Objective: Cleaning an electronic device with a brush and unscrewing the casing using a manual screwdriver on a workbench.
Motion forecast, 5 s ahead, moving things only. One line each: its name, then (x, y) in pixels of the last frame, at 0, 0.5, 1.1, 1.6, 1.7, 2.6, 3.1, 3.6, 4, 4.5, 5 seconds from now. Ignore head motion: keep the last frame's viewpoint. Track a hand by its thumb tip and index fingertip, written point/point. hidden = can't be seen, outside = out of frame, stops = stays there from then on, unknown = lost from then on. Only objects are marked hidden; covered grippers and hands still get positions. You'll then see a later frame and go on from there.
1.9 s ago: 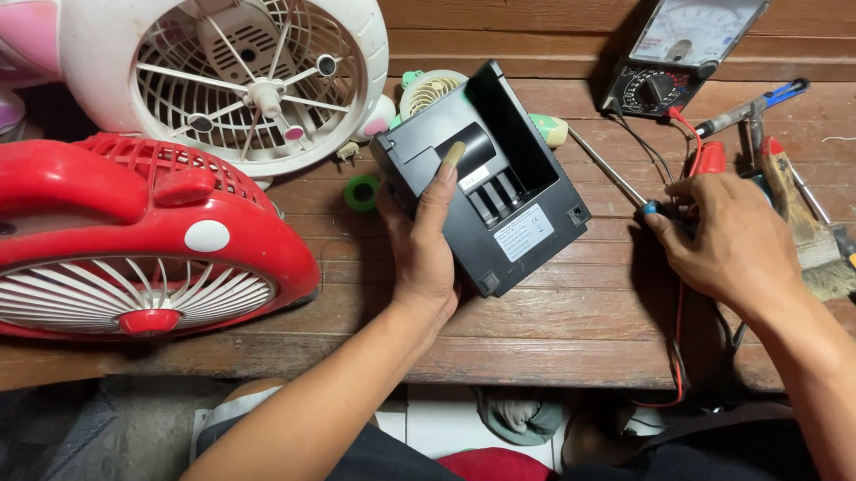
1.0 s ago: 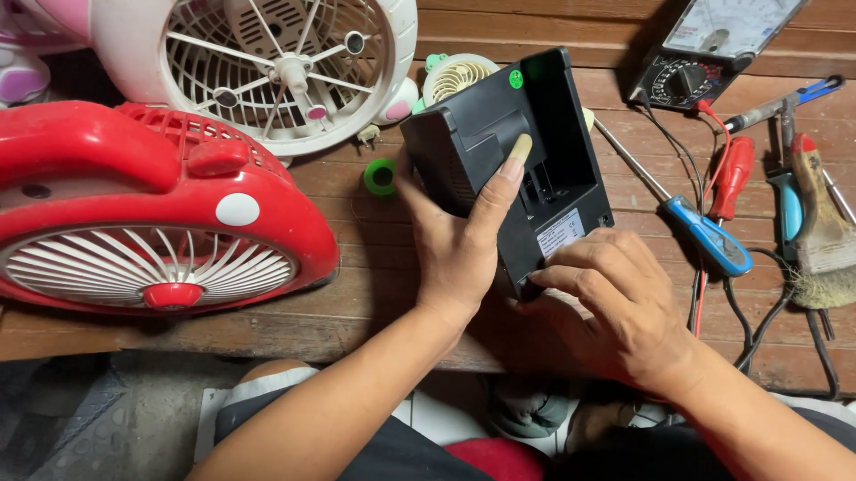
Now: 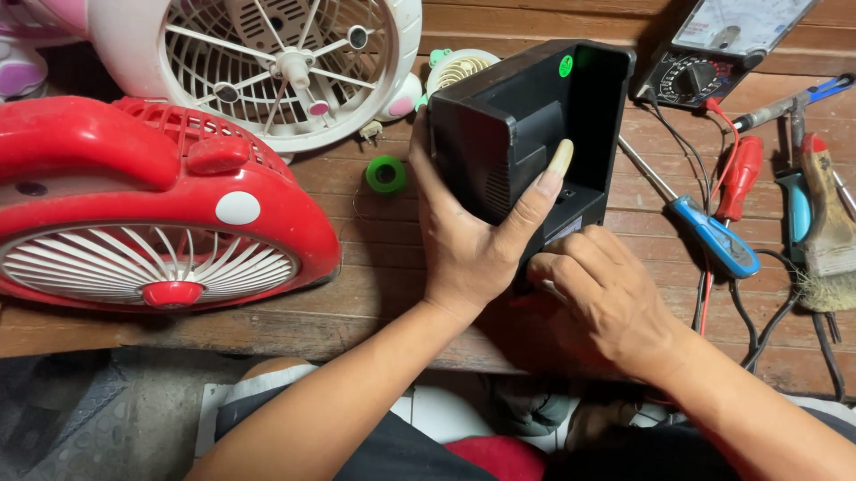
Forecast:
black receipt printer: (528, 154) (499, 148) (485, 142) (481, 139) (482, 140) (485, 140) (479, 141) (481, 143) (495, 149) (490, 154) (471, 137)
blue-handled screwdriver: (678, 204) (678, 204) (678, 204) (678, 204) (678, 204) (678, 204) (678, 204) (678, 204) (678, 204) (682, 210) (752, 173)
left hand: (548, 178)/(434, 106) (529, 159)/(417, 109) (521, 161)/(394, 123) (497, 151)/(388, 125) (498, 152)/(390, 124) (520, 166)/(392, 124) (497, 153)/(391, 136) (471, 147)/(394, 128) (472, 151)/(407, 131) (481, 150)/(409, 126) (474, 138)/(386, 114)
right hand: (555, 278)/(535, 275) (508, 291)/(536, 264) (511, 272)/(539, 276) (512, 279)/(536, 251) (511, 278)/(534, 252) (505, 272)/(536, 269) (533, 271)/(558, 271) (602, 192)/(607, 182) (602, 192)/(596, 178) (666, 235)/(704, 215) (756, 203)/(763, 178)

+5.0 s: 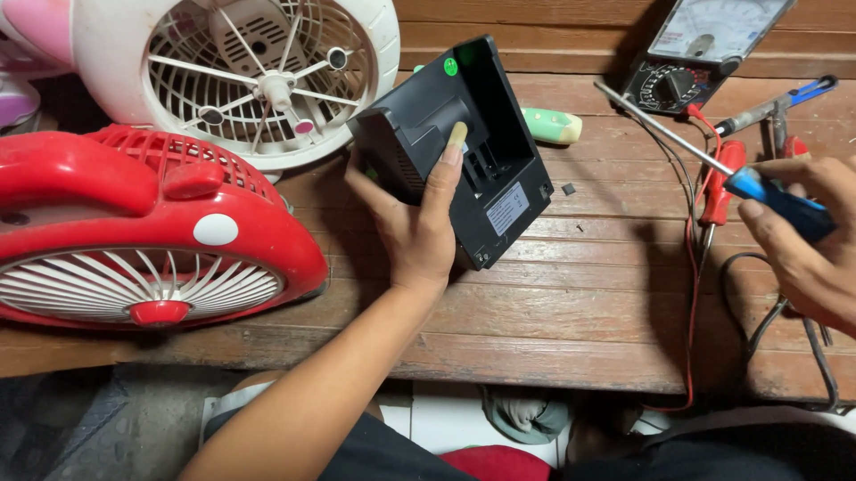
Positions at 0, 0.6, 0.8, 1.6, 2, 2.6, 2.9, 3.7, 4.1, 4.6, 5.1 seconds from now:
black receipt printer: (455, 150) (431, 129) (432, 130) (437, 133) (444, 134) (466, 130) (461, 130) (459, 134) (453, 132) (447, 132) (445, 134)
blue-handled screwdriver: (733, 176) (656, 272) (655, 273) (657, 280) (655, 283) (646, 301) (640, 306) (644, 312) (637, 314) (649, 293) (641, 303)
left hand: (455, 151)/(373, 130) (451, 149)/(345, 125) (454, 148)/(347, 126) (463, 150)/(351, 127) (488, 154)/(356, 129) (509, 178)/(374, 134) (503, 166)/(369, 134) (507, 169)/(371, 140) (502, 159)/(363, 135) (491, 157)/(359, 132) (487, 160)/(357, 133)
right hand: (742, 205)/(749, 180) (694, 299)/(681, 253) (693, 303)/(681, 254) (693, 305)/(684, 263) (685, 306)/(678, 262) (682, 319)/(669, 293) (659, 321)/(660, 293) (660, 323)/(682, 328) (649, 322)/(671, 305) (715, 303)/(706, 281) (683, 330)/(672, 286)

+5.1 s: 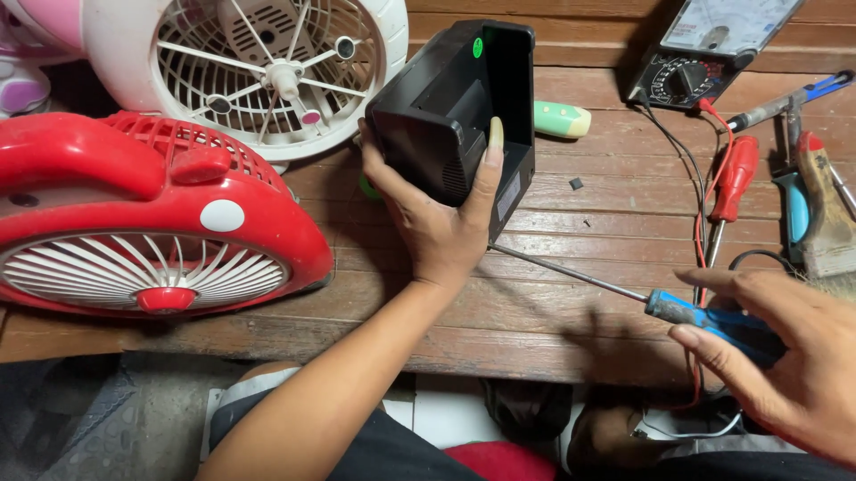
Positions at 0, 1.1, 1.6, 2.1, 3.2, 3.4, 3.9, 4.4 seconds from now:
black receipt printer: (452, 127) (456, 130) (457, 128) (465, 130) stops
blue-handled screwdriver: (650, 301) (658, 297) (656, 296) (659, 300) stops
left hand: (495, 154)/(364, 125) (496, 151)/(369, 123) (493, 154)/(370, 123) (499, 159)/(376, 129) stops
right hand: (691, 329)/(681, 285) (690, 331)/(699, 288) (697, 310)/(694, 301) (689, 324)/(709, 325) (688, 327)/(708, 324) (681, 337)/(722, 312) (679, 335)/(709, 321) (686, 321)/(708, 316)

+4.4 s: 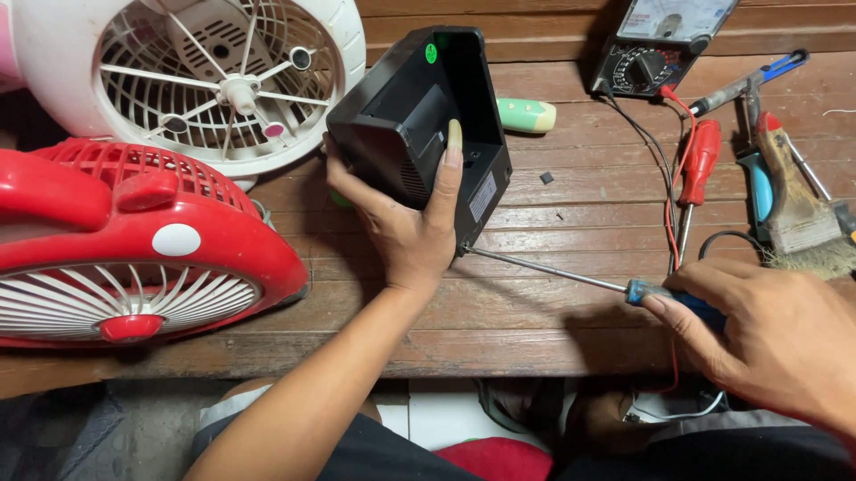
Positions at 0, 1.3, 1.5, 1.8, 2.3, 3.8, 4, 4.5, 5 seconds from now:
black receipt printer: (423, 132) (426, 131) (426, 131) (427, 134) (428, 138) (428, 147) (428, 151) (464, 167) (543, 262)
blue-handled screwdriver: (630, 290) (633, 288) (632, 294) (650, 279) (686, 220) (671, 208) stops
small black screw: (464, 249) (471, 246) (470, 246) (485, 263) (512, 294) hidden hidden hidden hidden
left hand: (452, 158)/(336, 134) (451, 156)/(340, 137) (452, 156)/(342, 137) (450, 157)/(344, 140) (448, 159)/(343, 143) (441, 158)/(345, 143) (441, 159)/(349, 143) (462, 169)/(401, 148) (506, 229)/(495, 196)
right hand: (653, 305)/(675, 298) (642, 317)/(686, 295) (638, 318)/(677, 306) (650, 302)/(690, 283) (672, 239)/(721, 235) (509, 280)/(518, 276) (537, 241)/(547, 236) (598, 192)/(597, 168) (597, 242)/(590, 188)

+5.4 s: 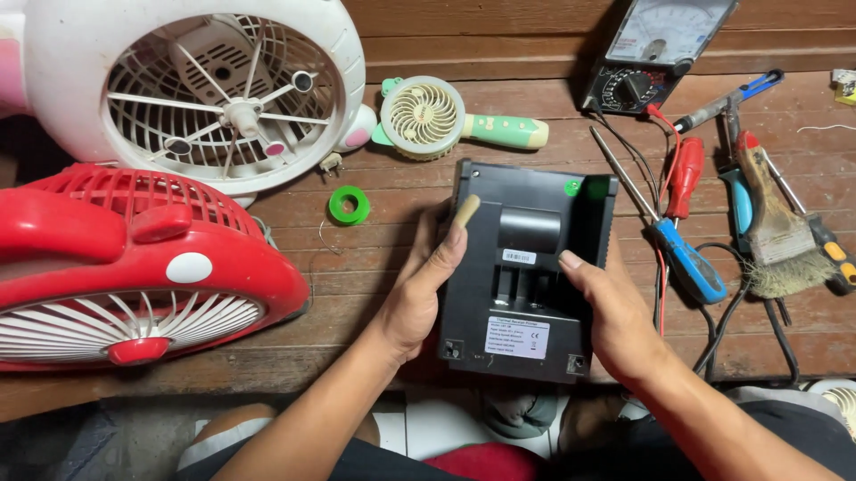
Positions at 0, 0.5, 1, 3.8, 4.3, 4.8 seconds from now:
black receipt printer: (524, 271) (505, 215) (471, 211) (437, 173) stops
left hand: (465, 233)/(463, 192) (468, 251)/(422, 197) (405, 202)/(414, 173) (461, 202)/(413, 174) (459, 203)/(416, 175) (462, 204)/(419, 179)
right hand: (560, 252)/(556, 212) (528, 251)/(553, 202) (554, 246)/(554, 191) unknown

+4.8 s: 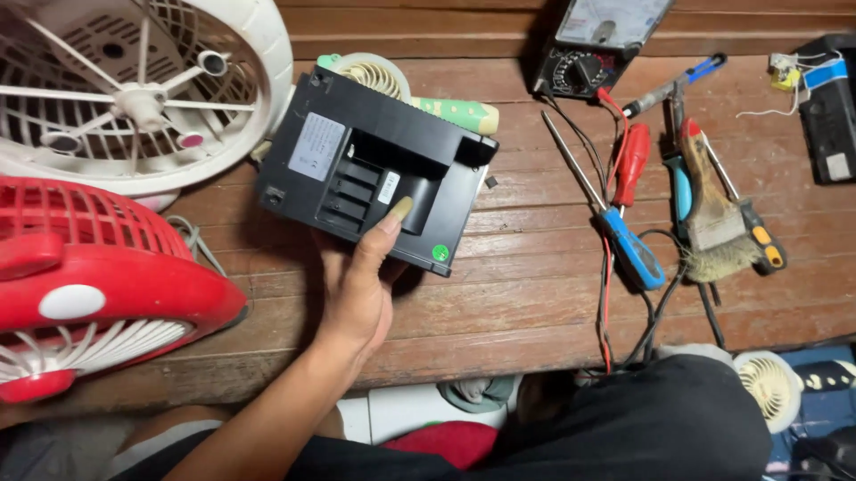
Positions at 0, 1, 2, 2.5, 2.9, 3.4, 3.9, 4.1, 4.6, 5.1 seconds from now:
black receipt printer: (376, 174) (381, 177) (388, 172) (387, 175) (377, 167) (366, 165) (374, 168) (376, 167) (404, 175) (405, 172)
blue-handled screwdriver: (606, 211) (606, 211) (610, 208) (663, 208) (646, 250) (592, 302) (567, 309) (565, 309) (552, 303) (544, 297)
left hand: (402, 210)/(357, 177) (401, 217)/(361, 180) (402, 226)/(349, 173) (407, 229)/(367, 175) (410, 224)/(336, 171) (388, 230)/(357, 178) (409, 229)/(388, 198) (410, 230)/(390, 196) (444, 256)/(434, 231) (444, 244)/(359, 187)

